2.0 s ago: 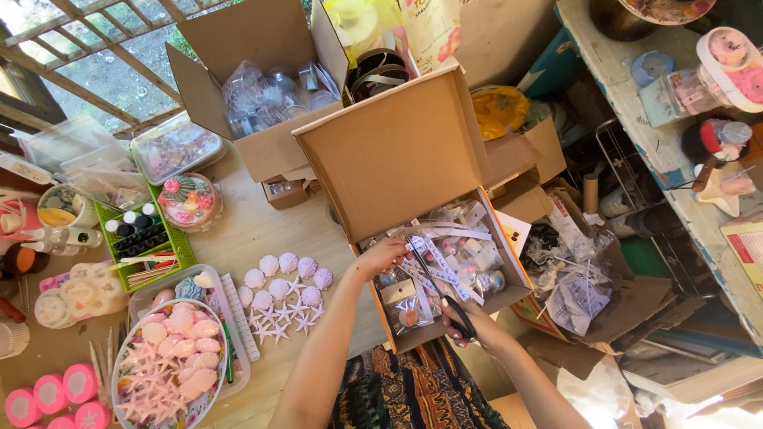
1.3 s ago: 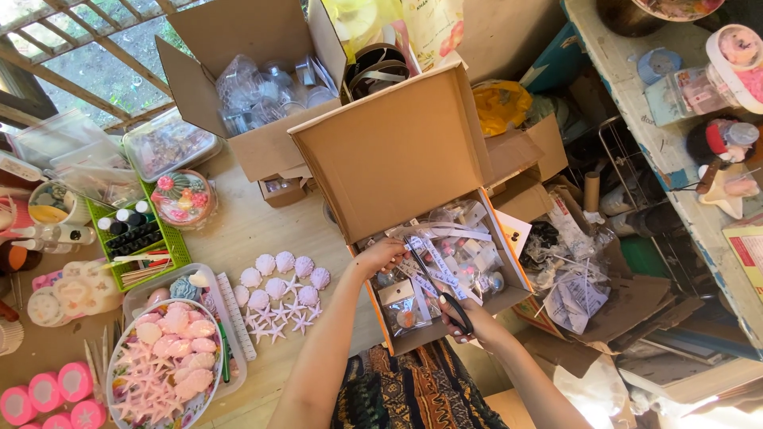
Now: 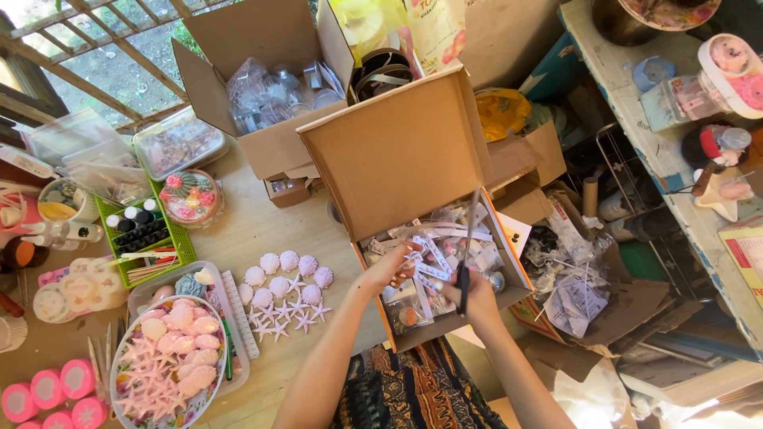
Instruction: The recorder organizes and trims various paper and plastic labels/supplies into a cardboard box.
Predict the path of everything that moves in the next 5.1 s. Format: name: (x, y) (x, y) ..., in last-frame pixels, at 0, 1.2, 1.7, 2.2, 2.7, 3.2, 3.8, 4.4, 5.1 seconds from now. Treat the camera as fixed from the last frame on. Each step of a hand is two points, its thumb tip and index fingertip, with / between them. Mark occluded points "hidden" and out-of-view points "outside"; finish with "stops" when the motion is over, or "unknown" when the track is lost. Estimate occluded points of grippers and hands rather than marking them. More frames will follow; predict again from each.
black-handled scissors: (465, 265) (461, 245) (444, 301) (441, 299) (439, 296) (439, 297) (443, 296) (447, 249) (454, 247)
short printed label strip: (432, 272) (430, 267) (414, 239) (411, 242) (411, 243) (410, 245) (408, 246) (418, 264) (421, 269)
left hand: (409, 252)/(420, 253) (415, 267)/(419, 275) (407, 242)/(410, 252) (405, 246)/(409, 254) (406, 246)/(409, 255) (407, 248)/(409, 256) (405, 248)/(409, 257) (408, 267)/(419, 259) (411, 273)/(413, 274)
right hand: (443, 288)/(448, 288) (442, 265)/(452, 264) (445, 304)/(447, 327) (443, 303)/(446, 323) (439, 301)/(446, 324) (438, 303)/(445, 325) (441, 302)/(449, 322) (426, 274)/(434, 273) (433, 266)/(442, 262)

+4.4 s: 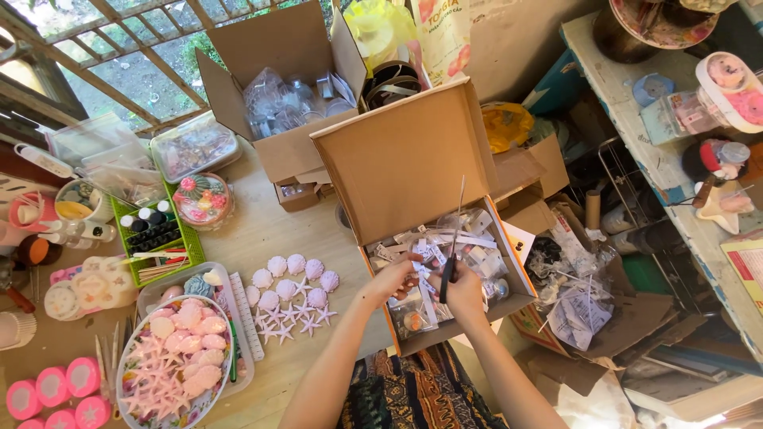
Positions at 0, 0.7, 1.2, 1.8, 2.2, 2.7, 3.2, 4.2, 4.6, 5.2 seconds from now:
black-handled scissors: (452, 254) (459, 252) (455, 317) (448, 306) (447, 304) (450, 307) (506, 294) (508, 279) stops
small clear lidded cup of cut labels: (424, 249) (424, 249) (424, 249) (424, 249) (424, 249) (424, 249) (424, 249) (392, 258) (353, 279) (382, 270)
short printed label strip: (423, 268) (426, 272) (417, 251) (420, 251) (419, 252) (419, 256) hidden hidden hidden hidden
left hand: (414, 270)/(424, 263) (416, 277)/(418, 278) (411, 254)/(413, 256) (414, 253)/(416, 258) (415, 254)/(417, 258) (417, 256)/(417, 261) (414, 246)/(419, 242) (408, 271)/(381, 245) (370, 283)/(340, 265) (397, 279)/(369, 258)
right hand: (430, 278)/(439, 277) (437, 270)/(446, 266) (454, 317)/(455, 340) (446, 312)/(454, 331) (446, 308)/(454, 329) (448, 311)/(458, 331) (489, 308)/(497, 317) (452, 251)/(454, 241) (428, 241)/(426, 236) (431, 263)/(435, 256)

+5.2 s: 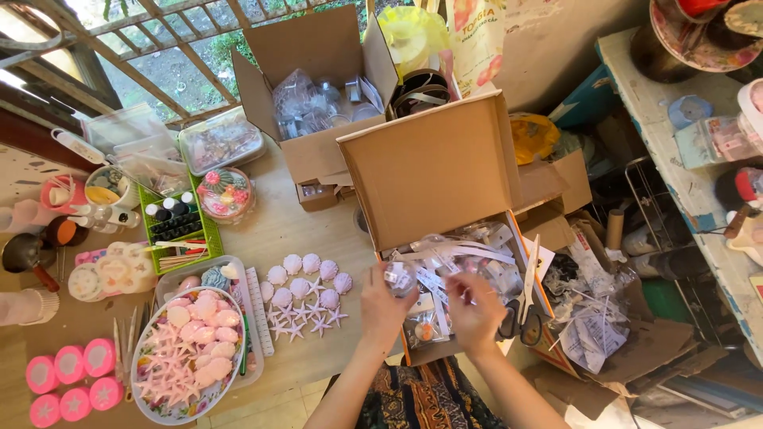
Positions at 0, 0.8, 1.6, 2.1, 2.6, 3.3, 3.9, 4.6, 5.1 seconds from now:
small clear lidded cup of cut labels: (398, 279) (381, 276) (355, 278) (373, 274) (438, 258) (413, 257) (463, 252) (462, 276) (462, 276)
long white printed label strips: (433, 287) (436, 287) (428, 271) (421, 282) (437, 305) (495, 279) (528, 336) (505, 321) (455, 325)
left hand: (413, 289)/(387, 265) (397, 281)/(368, 263) (374, 280)/(343, 267) (389, 275)/(360, 262) (445, 266)/(423, 244) (424, 266)/(400, 244) (471, 263)/(442, 247) (478, 287)/(482, 278) (445, 266)/(471, 281)
right hand: (450, 276)/(454, 270) (456, 282)/(463, 271) (447, 286)/(447, 274) (431, 302)/(433, 297) (447, 300)/(445, 293) (471, 288)/(472, 286) (511, 343)/(513, 340) (486, 325)/(487, 323) (488, 325)/(477, 321)

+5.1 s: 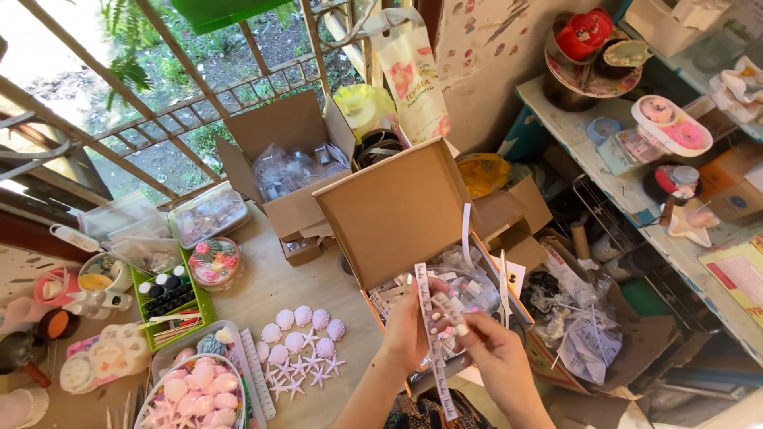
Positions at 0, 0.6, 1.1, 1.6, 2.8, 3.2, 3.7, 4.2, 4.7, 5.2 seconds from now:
black-handled scissors: (505, 307) (505, 307) (505, 307) (505, 307) (505, 307) (505, 307) (505, 307) (505, 307) (498, 291) (506, 306)
long white printed label strips: (433, 334) (414, 301) (418, 333) (417, 336) (417, 341) (416, 344) (439, 314) (441, 309) (416, 303) (413, 290)
left hand: (414, 282)/(438, 290) (399, 288)/(426, 298) (424, 293)/(437, 324) (428, 295)/(440, 331) (435, 307)/(447, 327) (436, 306)/(450, 325) (436, 308)/(432, 309) (437, 309)/(435, 312) (413, 308)/(415, 310) (409, 290)/(412, 296)
right hand: (460, 327)/(450, 326) (433, 341)/(444, 336) (446, 299)/(447, 276) (446, 299)/(445, 287) (457, 302)/(453, 292) (459, 305)/(455, 295) (458, 299)/(458, 290) (459, 302)/(459, 293) (483, 314)/(492, 310) (500, 335)/(513, 338)

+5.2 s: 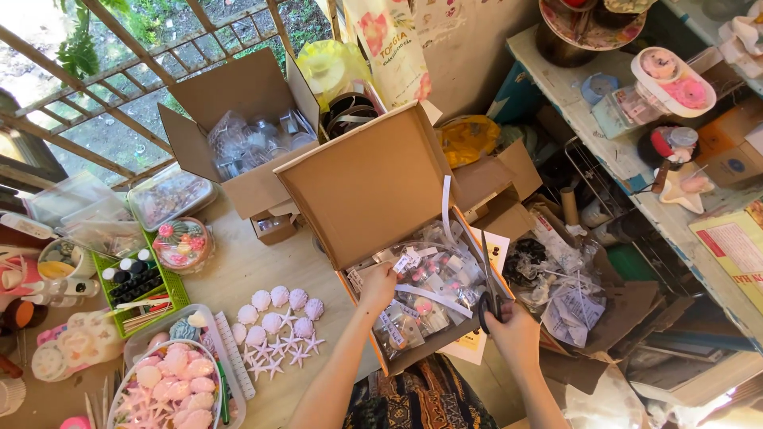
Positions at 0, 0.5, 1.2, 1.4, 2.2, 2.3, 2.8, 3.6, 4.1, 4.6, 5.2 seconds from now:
black-handled scissors: (490, 290) (455, 298) (460, 284) (460, 282) (461, 284) (462, 283) (452, 238) (452, 253) (460, 286) stops
long white printed label strips: (396, 269) (411, 259) (411, 259) (411, 259) (408, 262) (407, 262) (419, 268) (405, 262) (410, 256) stops
left hand: (392, 271)/(395, 275) (409, 264)/(412, 270) (410, 264)/(413, 270) (409, 264)/(413, 270) (409, 265)/(412, 272) (408, 266)/(411, 273) (416, 275)/(415, 253) (402, 268)/(404, 272) (406, 262)/(409, 268) (410, 262)/(412, 268) (411, 263)/(414, 271)
right hand: (485, 313)/(498, 316) (458, 311)/(463, 330) (461, 301)/(472, 318) (461, 300)/(473, 317) (460, 301)/(473, 319) (463, 300)/(475, 319) (434, 269)/(440, 262) (446, 273)/(451, 288) (458, 302)/(468, 322) stops

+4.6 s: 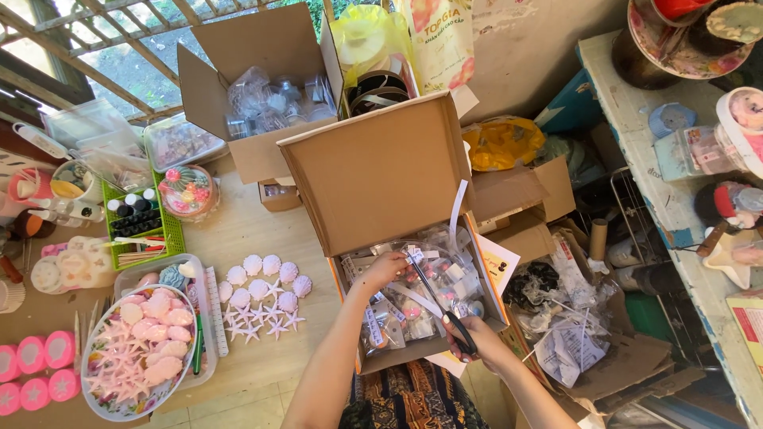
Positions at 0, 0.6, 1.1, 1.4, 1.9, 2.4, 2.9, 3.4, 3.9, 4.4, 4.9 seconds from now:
black-handled scissors: (446, 313) (446, 313) (451, 313) (457, 261) (453, 258) (453, 291) (443, 320) (444, 317) (443, 316) (441, 314) (463, 268)
long white printed label strips: (410, 259) (412, 259) (403, 263) (422, 269) (422, 279) (407, 260) (413, 256) (414, 260) (415, 262) (408, 261) (431, 275)
left hand: (409, 263)/(410, 270) (410, 265)/(411, 274) (403, 267)/(404, 273) (415, 278)/(420, 262) (412, 282)/(421, 278) (400, 266)/(403, 262) (406, 262)/(409, 264) (406, 265)/(410, 270) (407, 267)/(409, 273) (405, 266)/(410, 273) (420, 282)/(424, 283)
right hand: (445, 320)/(453, 343) (445, 322)/(454, 344) (444, 324)/(452, 336) (437, 283)/(444, 282) (435, 278)/(442, 275) (443, 299)/(443, 312) (443, 327)/(448, 351) (442, 325)/(450, 346) (441, 325)/(449, 345) (438, 323)/(448, 344) (442, 286)/(450, 286)

